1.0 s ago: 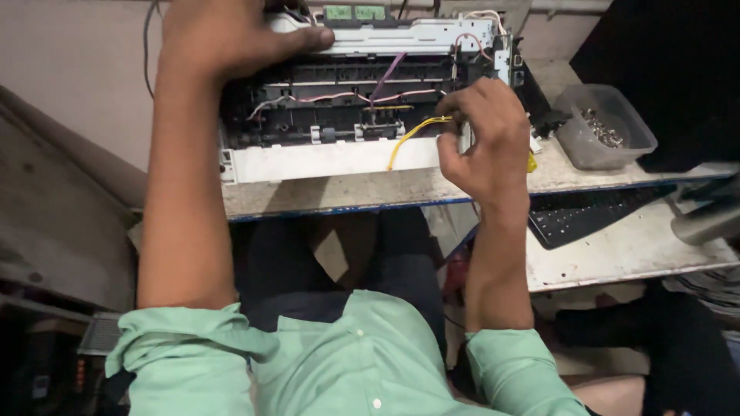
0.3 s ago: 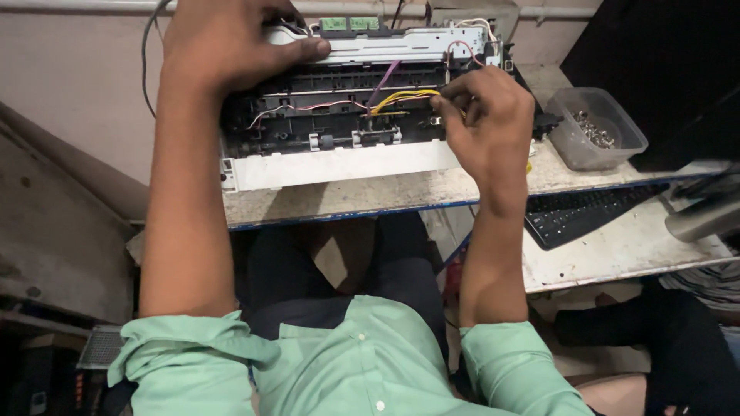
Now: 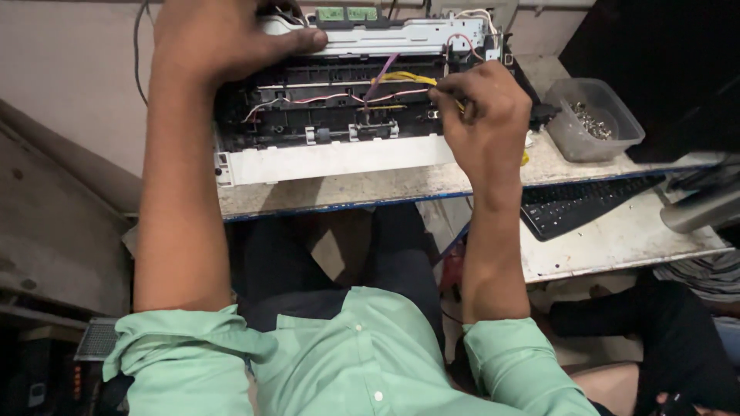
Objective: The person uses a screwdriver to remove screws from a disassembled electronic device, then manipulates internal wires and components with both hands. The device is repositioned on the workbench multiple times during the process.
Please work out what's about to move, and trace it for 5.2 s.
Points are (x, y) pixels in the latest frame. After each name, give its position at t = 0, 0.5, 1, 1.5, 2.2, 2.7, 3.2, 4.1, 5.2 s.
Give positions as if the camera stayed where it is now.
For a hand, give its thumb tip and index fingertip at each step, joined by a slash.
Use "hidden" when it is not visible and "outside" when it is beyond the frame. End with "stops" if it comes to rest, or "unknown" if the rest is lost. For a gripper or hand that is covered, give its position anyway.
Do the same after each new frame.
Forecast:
disassembled printer chassis: (356, 98) (358, 99) (357, 100) (357, 101) (360, 102) (359, 100) (347, 111) (344, 110) (352, 104)
yellow wire bundle: (413, 77) (412, 75) (411, 70) (405, 81) (391, 78) (450, 125) stops
left hand: (318, 45)/(279, 13) (321, 46)/(282, 12) (322, 47)/(285, 15) (322, 47)/(282, 10) (323, 49)/(287, 10) (319, 37)/outside (374, 141)/(369, 59) (361, 138)/(337, 75) (349, 74)/(316, 16)
right hand: (436, 92)/(444, 85) (443, 92)/(438, 78) (440, 83)/(431, 68) (443, 91)/(429, 82) (408, 105)/(406, 78) (438, 79)/(430, 64) (442, 103)/(440, 90) (426, 170)/(453, 143) (485, 146)/(505, 148)

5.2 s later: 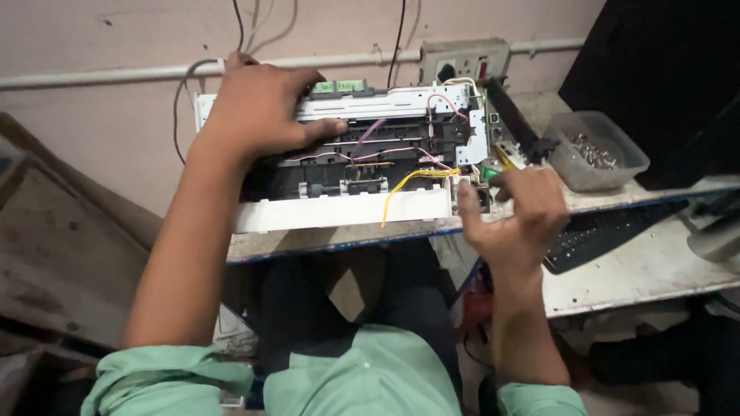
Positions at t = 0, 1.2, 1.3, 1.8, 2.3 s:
disassembled printer chassis: (347, 156) (335, 142) stops
yellow wire bundle: (412, 176) (408, 116) (405, 116) (403, 119) (399, 122)
left hand: (342, 131)/(314, 85) (398, 109)/(397, 95) (397, 110)/(394, 94) (394, 134)/(387, 126) (402, 139)/(395, 129)
right hand: (472, 187)/(491, 188) (424, 134)/(428, 119) (426, 135)/(426, 123) (427, 135)/(423, 123) (427, 136)/(421, 108)

